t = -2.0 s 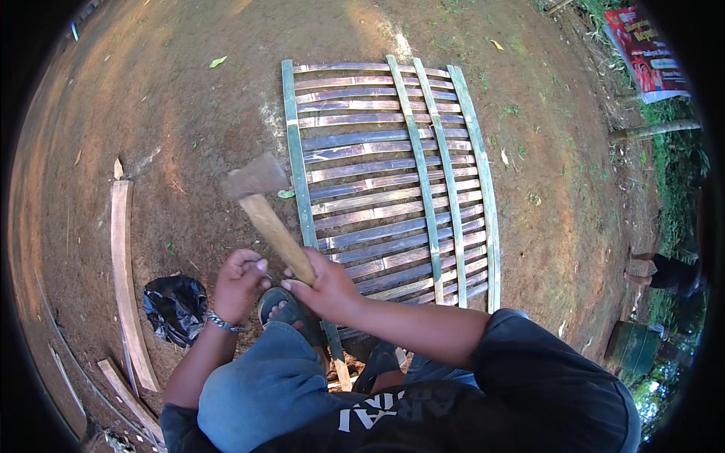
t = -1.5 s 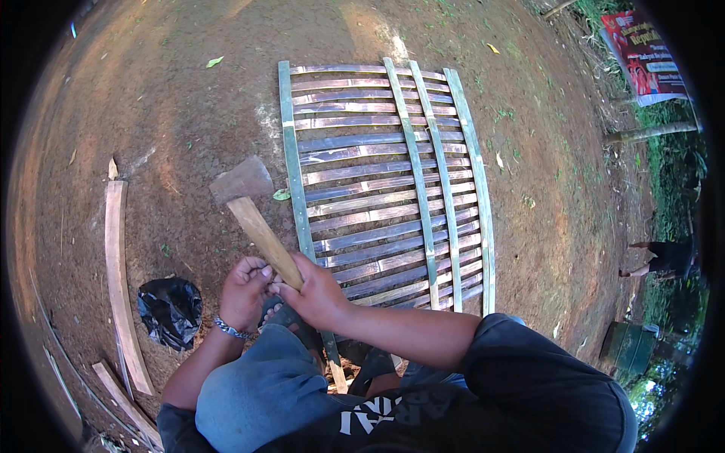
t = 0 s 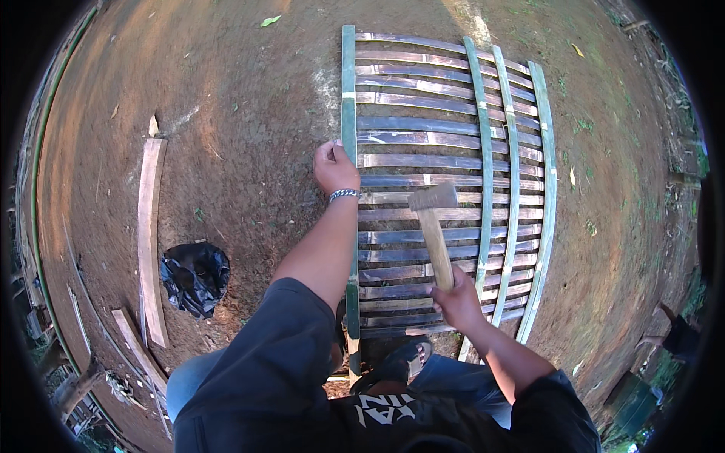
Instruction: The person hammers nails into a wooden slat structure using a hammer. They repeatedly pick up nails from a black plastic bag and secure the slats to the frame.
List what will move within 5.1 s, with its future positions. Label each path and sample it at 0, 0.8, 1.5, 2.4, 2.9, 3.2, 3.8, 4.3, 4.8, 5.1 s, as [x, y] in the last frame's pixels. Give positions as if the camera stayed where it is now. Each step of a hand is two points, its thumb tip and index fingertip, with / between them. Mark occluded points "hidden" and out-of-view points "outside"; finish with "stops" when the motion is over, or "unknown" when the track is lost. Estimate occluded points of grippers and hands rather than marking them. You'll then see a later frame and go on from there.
wooden-handled hatchet used as a hammer: [433, 230] [402, 113] [395, 110] [405, 113] [405, 113] [402, 130] [389, 155] [385, 156] stops
small metal nail: [336, 145] [347, 144] [346, 143] [352, 150] [355, 148] stops
left hand: [336, 142]/[334, 144] [351, 142]/[345, 142] [351, 141]/[346, 143] [354, 150]/[351, 148] [356, 148]/[354, 147] stops
right hand: [427, 289]/[433, 274] [405, 158]/[414, 142] [400, 150]/[407, 138] [403, 152]/[409, 140] [404, 152]/[410, 138] [407, 174]/[411, 159] [411, 192]/[411, 169] stops

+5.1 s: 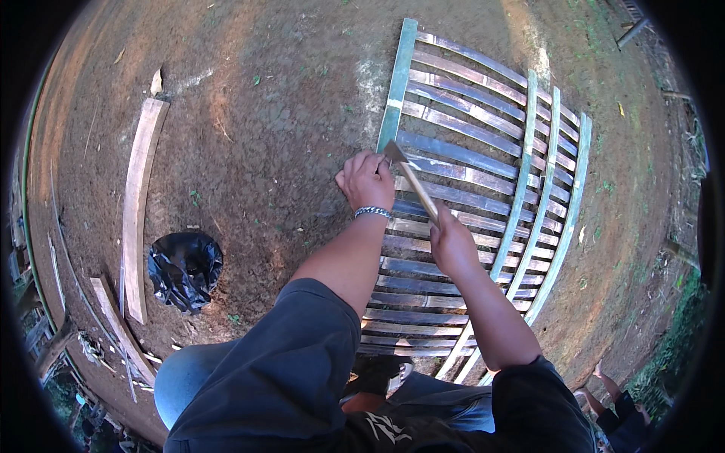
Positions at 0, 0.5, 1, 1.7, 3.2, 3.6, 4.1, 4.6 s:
wooden-handled hatchet used as a hammer: [411, 179] [423, 124] [426, 131] [425, 132] [428, 168] [441, 172] [420, 174] [441, 162]
left hand: [382, 162]/[383, 158] [382, 166]/[368, 147] [382, 173]/[374, 158] [379, 173]/[372, 161] stops
right hand: [434, 224]/[437, 201] [428, 176]/[436, 152] [429, 180]/[436, 160] [426, 182]/[433, 161] [437, 218]/[442, 193] [441, 213]/[449, 188] [441, 219]/[444, 195] [440, 207]/[444, 184]

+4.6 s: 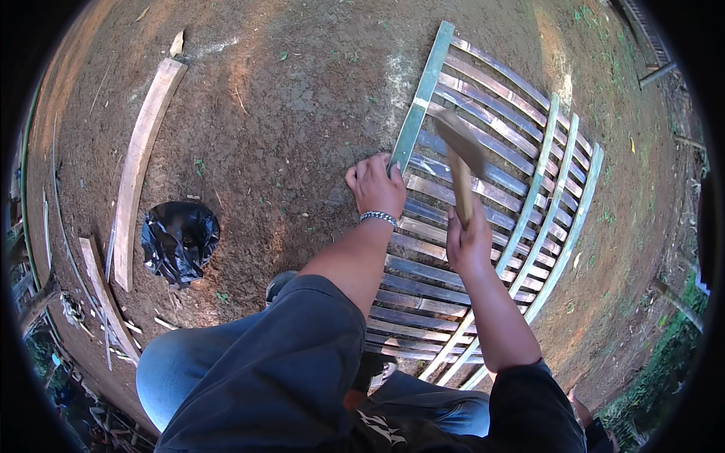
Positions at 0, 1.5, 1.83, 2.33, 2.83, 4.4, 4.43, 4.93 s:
wooden-handled hatchet used as a hammer: [460, 168] [435, 172] [470, 163] [495, 258] [528, 277] [432, 270] stops
left hand: [394, 167]/[386, 158] [396, 163]/[390, 151] [395, 163]/[388, 147] [317, 212]/[318, 190] [169, 217]/[171, 218] [190, 227]/[189, 222] [189, 227]/[189, 222] [180, 228]/[174, 225]
right hand: [452, 212]/[460, 189] [442, 220]/[450, 212] [447, 214]/[463, 204] [495, 296]/[502, 285] [517, 317]/[528, 308] [420, 319]/[431, 307] stops

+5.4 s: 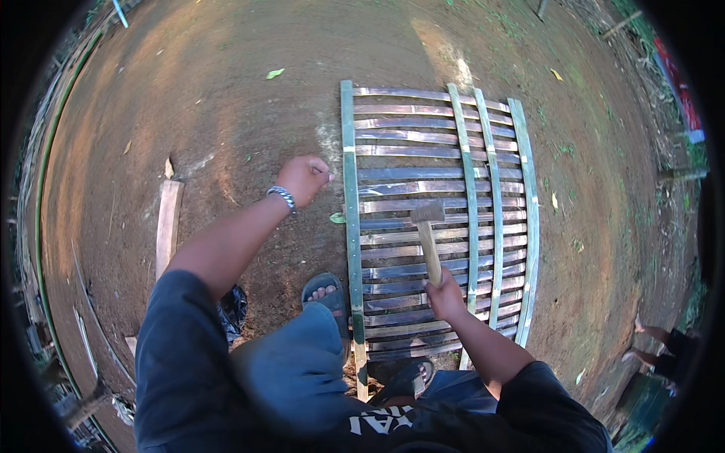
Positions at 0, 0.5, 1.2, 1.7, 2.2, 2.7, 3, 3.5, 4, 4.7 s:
wooden-handled hatchet used as a hammer: [428, 241] [420, 208] [383, 143] [388, 147] [392, 150] [392, 149] [392, 147] [390, 146] [380, 175] [381, 186]
small metal nail: [328, 173] [346, 184] [348, 184] [351, 183] [353, 188] [351, 186] [353, 186] [353, 182] stops
left hand: [329, 175]/[324, 175] [347, 182]/[343, 184] [349, 185]/[346, 185] [350, 186]/[348, 184] [353, 189]/[350, 187] [351, 189]/[348, 185] [353, 189]/[350, 185] [353, 186]/[352, 182] stops
right hand: [424, 284]/[431, 277] [409, 249]/[415, 243] [385, 179]/[389, 172] [386, 180]/[387, 174] [388, 181]/[389, 174] [388, 180]/[390, 174] [388, 179]/[389, 174] [388, 178]/[389, 172] [404, 202]/[403, 185] [408, 206]/[403, 188]

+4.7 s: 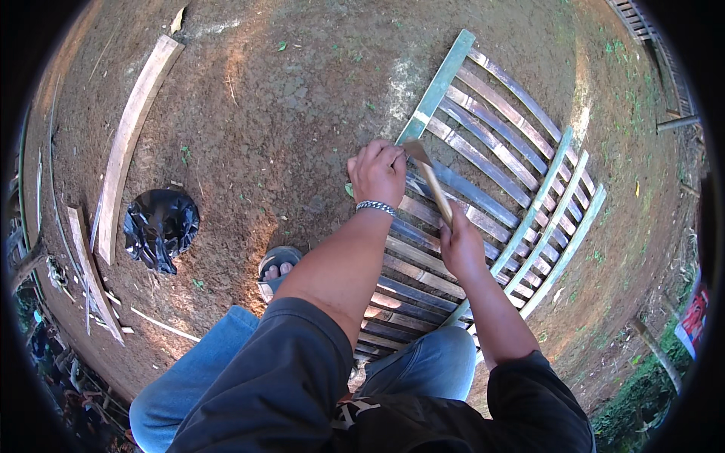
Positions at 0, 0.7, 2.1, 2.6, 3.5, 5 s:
wooden-handled hatchet used as a hammer: [429, 179] [468, 138] [431, 177] [441, 177] [459, 148] [440, 176]
right hand: [443, 223]/[451, 200] [447, 181]/[456, 171] [449, 223]/[452, 198] [448, 223]/[452, 198] [450, 196]/[458, 179] [450, 220]/[455, 198]

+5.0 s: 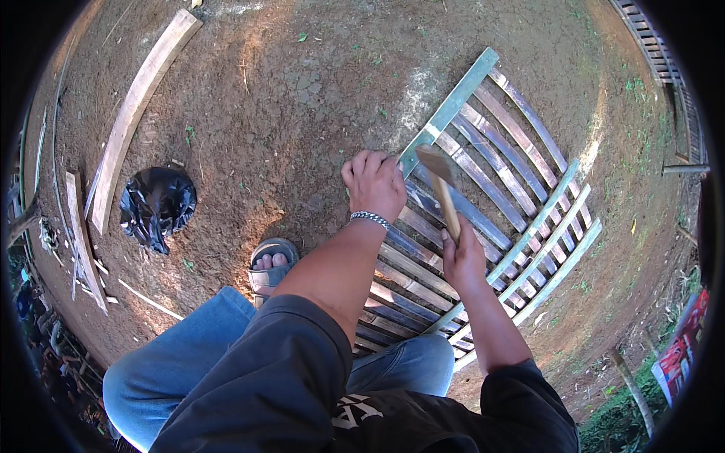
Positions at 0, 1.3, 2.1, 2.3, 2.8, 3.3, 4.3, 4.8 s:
wooden-handled hatchet used as a hammer: [442, 190] [448, 193] [492, 234] [438, 187] [488, 203] [491, 210] [359, 437] [314, 396]
left hand: [398, 168]/[396, 160] [398, 168]/[397, 162] [399, 169]/[399, 162] [399, 167]/[399, 162] [401, 168]/[398, 158] [397, 171]/[395, 161] [110, 294]/[95, 256] [132, 222]/[144, 212]
right hand: [445, 235]/[454, 214] [451, 234]/[455, 214] [451, 232]/[459, 215] [452, 227]/[457, 211] [453, 237]/[461, 231] [451, 233]/[459, 232] outside [277, 436]/[291, 426]

